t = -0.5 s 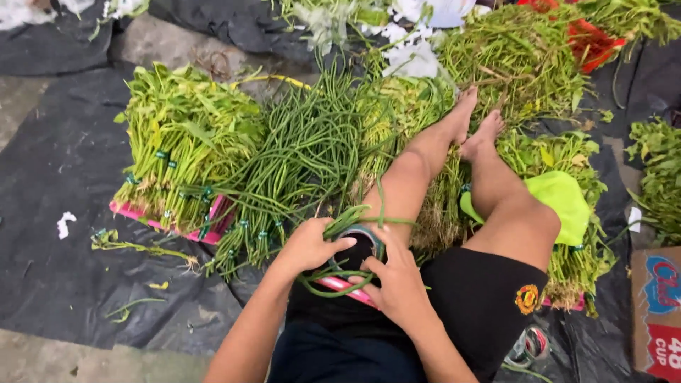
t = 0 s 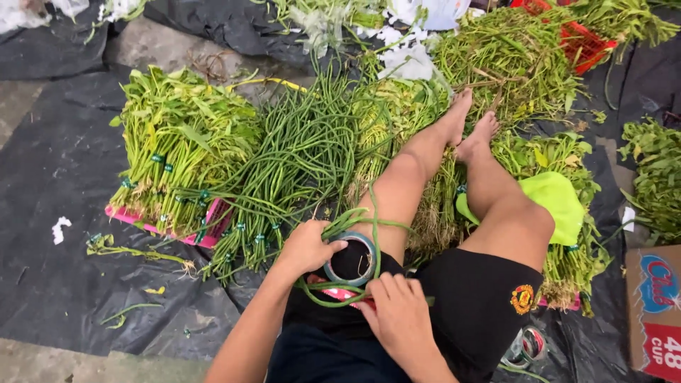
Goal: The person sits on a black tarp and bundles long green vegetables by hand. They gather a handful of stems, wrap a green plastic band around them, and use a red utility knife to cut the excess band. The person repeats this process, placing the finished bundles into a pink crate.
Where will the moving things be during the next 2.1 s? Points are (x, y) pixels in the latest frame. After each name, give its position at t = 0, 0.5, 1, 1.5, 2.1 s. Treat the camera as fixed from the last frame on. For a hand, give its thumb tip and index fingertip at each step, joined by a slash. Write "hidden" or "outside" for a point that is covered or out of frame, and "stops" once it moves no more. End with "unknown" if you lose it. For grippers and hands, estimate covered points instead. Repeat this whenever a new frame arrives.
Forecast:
bunch of long green beans: (330, 233) (327, 235) (325, 246) (304, 217) (187, 181)
roll of green tape: (350, 259) (350, 259) (357, 273) (350, 268) (352, 266)
red utility knife: (347, 296) (350, 303) (354, 311) stops
left hand: (339, 247)/(330, 242) (339, 245)/(333, 241) (351, 235)/(347, 245) (304, 180)/(322, 194) (70, 134)/(143, 155)
right hand: (356, 301)/(370, 290) (374, 326)/(372, 296) (376, 288)/(375, 254) (353, 305)/(359, 248) (359, 299)/(368, 287)

